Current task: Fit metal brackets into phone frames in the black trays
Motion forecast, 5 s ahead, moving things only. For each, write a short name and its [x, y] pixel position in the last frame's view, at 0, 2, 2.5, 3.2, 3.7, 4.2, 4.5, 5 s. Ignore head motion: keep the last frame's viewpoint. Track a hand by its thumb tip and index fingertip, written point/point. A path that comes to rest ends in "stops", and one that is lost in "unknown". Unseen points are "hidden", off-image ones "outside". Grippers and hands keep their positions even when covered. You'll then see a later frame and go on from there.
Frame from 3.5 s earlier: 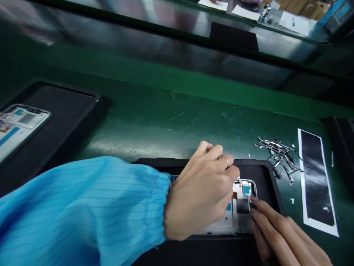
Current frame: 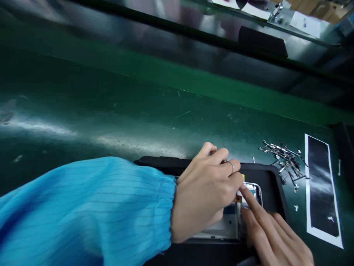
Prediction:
black tray with phone frame: [213, 213] [48, 119] hidden hidden hidden hidden hidden hidden
black tray with phone frame: [346, 155] hidden [248, 172] stops
black tweezers: hidden hidden outside [293, 188] [327, 201] [320, 201] [352, 218] outside
small metal bracket: hidden hidden hidden hidden hidden [295, 183] [308, 181] [327, 204]
left hand: [232, 178]/[226, 196] outside unknown

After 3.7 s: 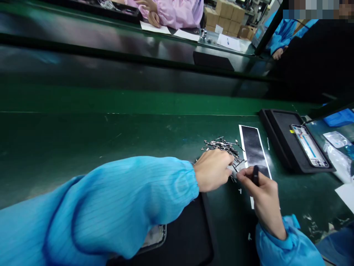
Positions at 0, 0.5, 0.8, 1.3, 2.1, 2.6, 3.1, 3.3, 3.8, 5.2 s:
black tweezers: [255, 176] [253, 178] [266, 184] [266, 193] [318, 228] [304, 226] [295, 222] [297, 224] [296, 221] [301, 223]
small metal bracket: hidden [235, 169] [240, 165] [245, 180] hidden hidden hidden hidden hidden [255, 204]
left hand: [228, 170]/[228, 169] [219, 167]/[223, 167] [232, 171]/[234, 174] [244, 177]/[248, 181] [254, 195]/[257, 206] [260, 214]/[252, 216] [259, 219]/[251, 220] [264, 220]/[254, 219] [263, 220]/[253, 219] [248, 204]/[259, 211]
right hand: [238, 174]/[237, 179] [240, 177]/[241, 182] [249, 176]/[247, 180] [246, 182]/[244, 186] [302, 218]/[293, 217] [280, 217]/[277, 215] [272, 215]/[269, 211] [272, 216]/[270, 210] [274, 212]/[273, 211] [276, 212]/[279, 211]

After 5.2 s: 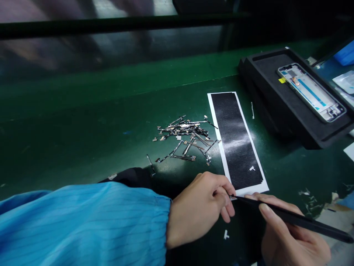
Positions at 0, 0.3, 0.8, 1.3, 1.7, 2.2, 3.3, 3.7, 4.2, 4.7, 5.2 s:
black tweezers: [292, 218] [291, 217] [292, 217] [294, 222] [315, 225] hidden hidden hidden hidden hidden hidden
small metal bracket: [232, 197] [232, 197] [232, 197] [231, 197] hidden hidden hidden hidden outside hidden hidden
left hand: [223, 197]/[238, 203] [224, 199]/[238, 204] [224, 198]/[237, 204] [232, 199]/[238, 207] [232, 196]/[241, 204] unknown
right hand: [258, 205]/[262, 202] [258, 203]/[261, 201] [259, 204]/[262, 201] [261, 206]/[262, 200] [288, 212]/[281, 208] unknown

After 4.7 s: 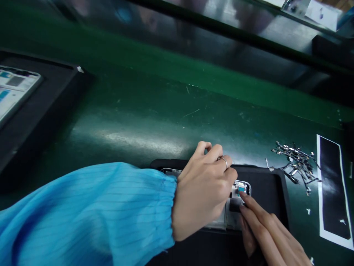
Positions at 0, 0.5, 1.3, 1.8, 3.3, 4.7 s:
left hand: [234, 176]/[224, 188] [228, 176]/[224, 190] [230, 177]/[226, 191] [231, 176]/[225, 190] [235, 197]/[229, 198] [219, 169]/[211, 181]

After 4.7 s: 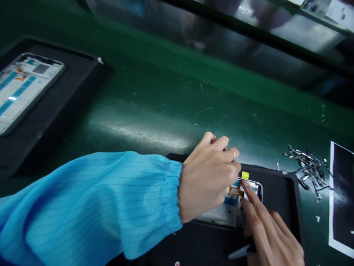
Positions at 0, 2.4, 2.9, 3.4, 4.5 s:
black tray with phone frame: [227, 218] [88, 105] hidden hidden [139, 90]
black tweezers: [242, 252] hidden hidden [333, 225] [307, 205]

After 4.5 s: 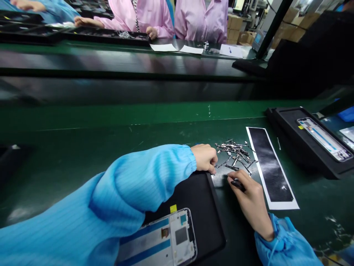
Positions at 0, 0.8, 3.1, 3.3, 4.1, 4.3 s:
small metal bracket: [220, 166] [230, 171] hidden hidden [178, 217] hidden
left hand: [216, 171]/[209, 167] [226, 171]/[227, 173] [186, 233]/[183, 252] [163, 204]/[163, 221] [164, 207]/[167, 223] [162, 209]/[164, 224]

